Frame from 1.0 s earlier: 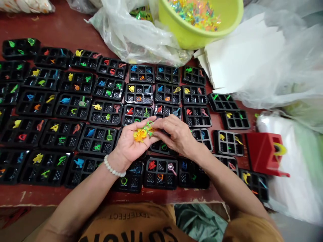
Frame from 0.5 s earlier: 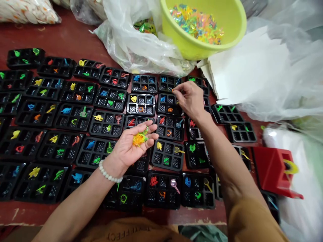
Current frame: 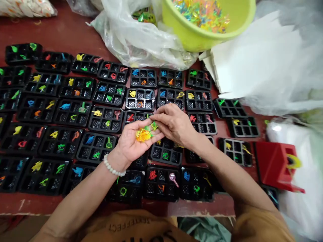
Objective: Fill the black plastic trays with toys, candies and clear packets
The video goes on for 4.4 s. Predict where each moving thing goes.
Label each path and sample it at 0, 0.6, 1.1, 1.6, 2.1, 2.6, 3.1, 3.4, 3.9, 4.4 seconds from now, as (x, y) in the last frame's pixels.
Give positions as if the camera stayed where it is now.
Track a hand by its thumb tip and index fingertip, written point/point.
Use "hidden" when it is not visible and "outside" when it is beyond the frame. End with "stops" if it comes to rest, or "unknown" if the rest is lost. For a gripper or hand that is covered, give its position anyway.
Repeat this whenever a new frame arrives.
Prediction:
handful of small plastic toy rings: (143, 134) (157, 131) (158, 129) (158, 128) (162, 131) (174, 148) (170, 150) (177, 147) (178, 157) (183, 154)
small green toy ring: (154, 126) (205, 81) (201, 85) stops
small green toy ring: hidden hidden hidden (202, 80) (200, 107) stops
small green toy ring: hidden hidden hidden hidden hidden (183, 145) (215, 130) (208, 136) (211, 137) (211, 137)
small yellow-green toy ring: hidden hidden hidden hidden hidden hidden hidden hidden (195, 152) (249, 135)
left hand: (149, 121)/(157, 114) (165, 121)/(171, 115) (165, 120)/(172, 115) (166, 118)/(171, 112) (170, 123)/(175, 117) (181, 137)/(190, 136) (176, 144)/(184, 136) (182, 140)/(191, 136) (189, 154)/(195, 141) (192, 147)/(196, 141)
right hand: (155, 123)/(149, 120) (210, 81)/(206, 78) (207, 83)/(202, 81) (205, 79)/(205, 77) (205, 102)/(201, 101) (186, 147)/(179, 138) (220, 130)/(217, 128) (208, 134)/(203, 130) (200, 154)/(194, 152) (255, 135)/(252, 132)

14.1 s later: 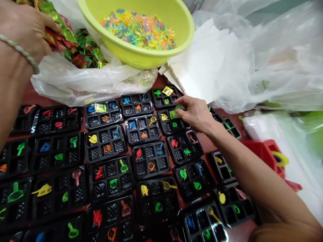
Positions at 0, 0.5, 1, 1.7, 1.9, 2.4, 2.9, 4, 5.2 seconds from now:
bunch of green and red candy packets: hidden hidden (57, 77) (168, 174) (170, 171) (165, 171) (178, 181) (148, 190) (172, 215)
green candy packet: hidden (214, 103) (200, 106) (203, 111) stops
red candy packet: hidden hidden hidden (219, 127) (236, 120) (233, 117) (229, 132) stops
right hand: (179, 110)/(173, 104) (214, 101)/(212, 95) (203, 106)/(200, 104) (234, 132)/(229, 129) (244, 123)/(242, 121) (243, 120)/(240, 118) (238, 129)/(233, 126) (189, 141)/(182, 134) (245, 158)/(238, 154)

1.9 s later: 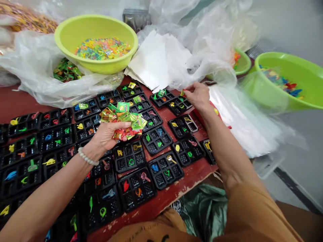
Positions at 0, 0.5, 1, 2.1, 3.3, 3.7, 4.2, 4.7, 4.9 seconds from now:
bunch of green and red candy packets: (123, 121) (121, 123) (129, 127) (116, 139) (130, 148) (135, 149) (133, 150) (131, 147) (135, 150)
red candy packet: (183, 93) (182, 91) (178, 102) stops
green candy packet: hidden hidden hidden hidden hidden hidden (151, 147) (187, 139) (186, 145)
left hand: (133, 125)/(128, 121) (130, 126)/(125, 120) (138, 131)/(134, 123) (123, 141)/(122, 129) (139, 149)/(137, 136) (144, 151)/(141, 133) (142, 151)/(139, 133) (141, 149)/(138, 134) (145, 151)/(142, 136)
right hand: (185, 92)/(185, 92) (185, 91)/(185, 90) (179, 96)/(178, 96) (150, 113)/(146, 110) (189, 115)/(186, 114) (157, 135)/(157, 137) (153, 149)/(158, 148) (191, 140)/(188, 138) (183, 143)/(181, 139)

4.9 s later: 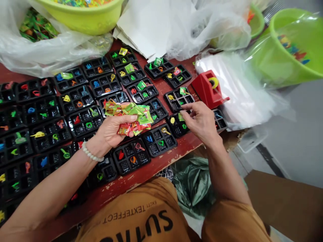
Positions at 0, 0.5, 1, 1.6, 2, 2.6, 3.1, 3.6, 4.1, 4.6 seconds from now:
bunch of green and red candy packets: (128, 118) (134, 123) (137, 119) (131, 124) (128, 124) (114, 118) (107, 119) (112, 124) (106, 125) (102, 129)
green candy packet: hidden (150, 121) (212, 114) (207, 115) (211, 115) stops
green candy packet: hidden hidden hidden hidden (144, 123) (148, 119) (149, 106) stops
green candy packet: hidden hidden hidden hidden hidden hidden hidden (129, 119) (160, 132) hidden
left hand: (138, 118)/(136, 105) (147, 124)/(144, 110) (148, 122)/(143, 106) (144, 126)/(140, 112) (138, 125)/(135, 111) (122, 116)/(119, 105) (115, 116)/(111, 106) (120, 121)/(118, 111) (114, 123)/(108, 118) (108, 127)/(105, 115)
right hand: (179, 112)/(177, 110) (157, 121)/(157, 125) (219, 113)/(214, 112) (214, 113)/(211, 108) (141, 134)/(144, 123) (145, 117)/(148, 113) (145, 106)/(145, 104) (130, 120)/(136, 126) (165, 131)/(167, 135) (123, 133)/(130, 135)

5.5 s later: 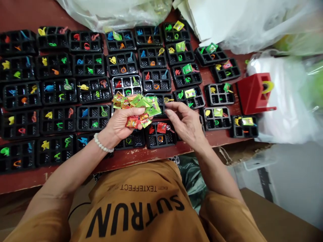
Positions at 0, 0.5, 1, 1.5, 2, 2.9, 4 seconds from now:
bunch of green and red candy packets: (136, 110) (123, 103) (130, 108) (119, 99) (124, 97) (121, 89) (99, 95)
green candy packet: (154, 108) (170, 100) (166, 98) (162, 96) (162, 96) (162, 96) hidden
green candy packet: hidden hidden (145, 100) (163, 71) (155, 69) stops
green candy packet: hidden hidden hidden hidden (128, 84) (158, 43) (147, 46)
left hand: (147, 110)/(146, 97) (136, 104)/(133, 91) (142, 108)/(139, 94) (131, 96)/(128, 84) (137, 94)/(137, 83) (126, 77)/(126, 79) (109, 87)/(106, 83)
right hand: (167, 110)/(163, 107) (172, 98)/(172, 101) (152, 93)/(150, 96) (166, 65)/(164, 65) (134, 86)/(138, 85) (157, 41)/(161, 43) (141, 84)/(144, 85)

